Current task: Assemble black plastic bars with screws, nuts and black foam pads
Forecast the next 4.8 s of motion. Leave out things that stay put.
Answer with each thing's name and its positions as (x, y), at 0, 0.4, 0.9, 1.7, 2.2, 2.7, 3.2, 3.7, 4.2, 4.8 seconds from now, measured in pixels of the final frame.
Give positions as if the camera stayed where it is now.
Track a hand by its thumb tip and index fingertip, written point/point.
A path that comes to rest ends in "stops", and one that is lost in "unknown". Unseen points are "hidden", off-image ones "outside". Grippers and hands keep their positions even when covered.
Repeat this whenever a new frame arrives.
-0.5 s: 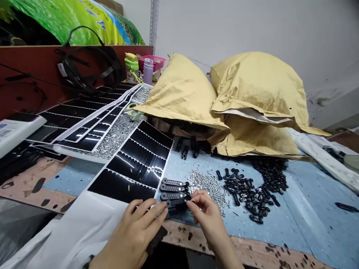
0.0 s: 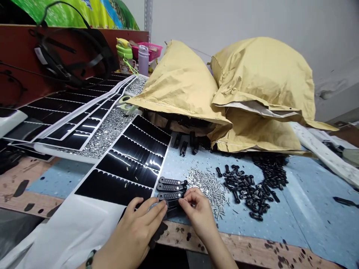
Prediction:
black foam pad strip: hidden hidden (143, 212) (168, 194) (168, 194) (170, 195) stops
black foam pad strip: hidden hidden hidden hidden hidden hidden (150, 207) (169, 185) stops
black foam pad strip: hidden hidden hidden hidden hidden hidden hidden (150, 215) (150, 215) (163, 193)
left hand: (147, 227)/(171, 209) (154, 220)/(174, 206) (150, 208)/(163, 187) (148, 217)/(166, 199) (150, 216)/(167, 200) (155, 212)/(169, 196) (149, 204)/(168, 185) (153, 206)/(165, 191) (153, 206)/(167, 189) (152, 202)/(168, 187)
right hand: (180, 197)/(185, 207) (178, 198)/(188, 206) (177, 201)/(175, 192) (175, 188)/(176, 189) (176, 187)/(177, 189) (177, 192)/(176, 190) (165, 205)/(159, 208) (175, 182)/(177, 194) (175, 181)/(177, 194) (170, 186)/(175, 185)

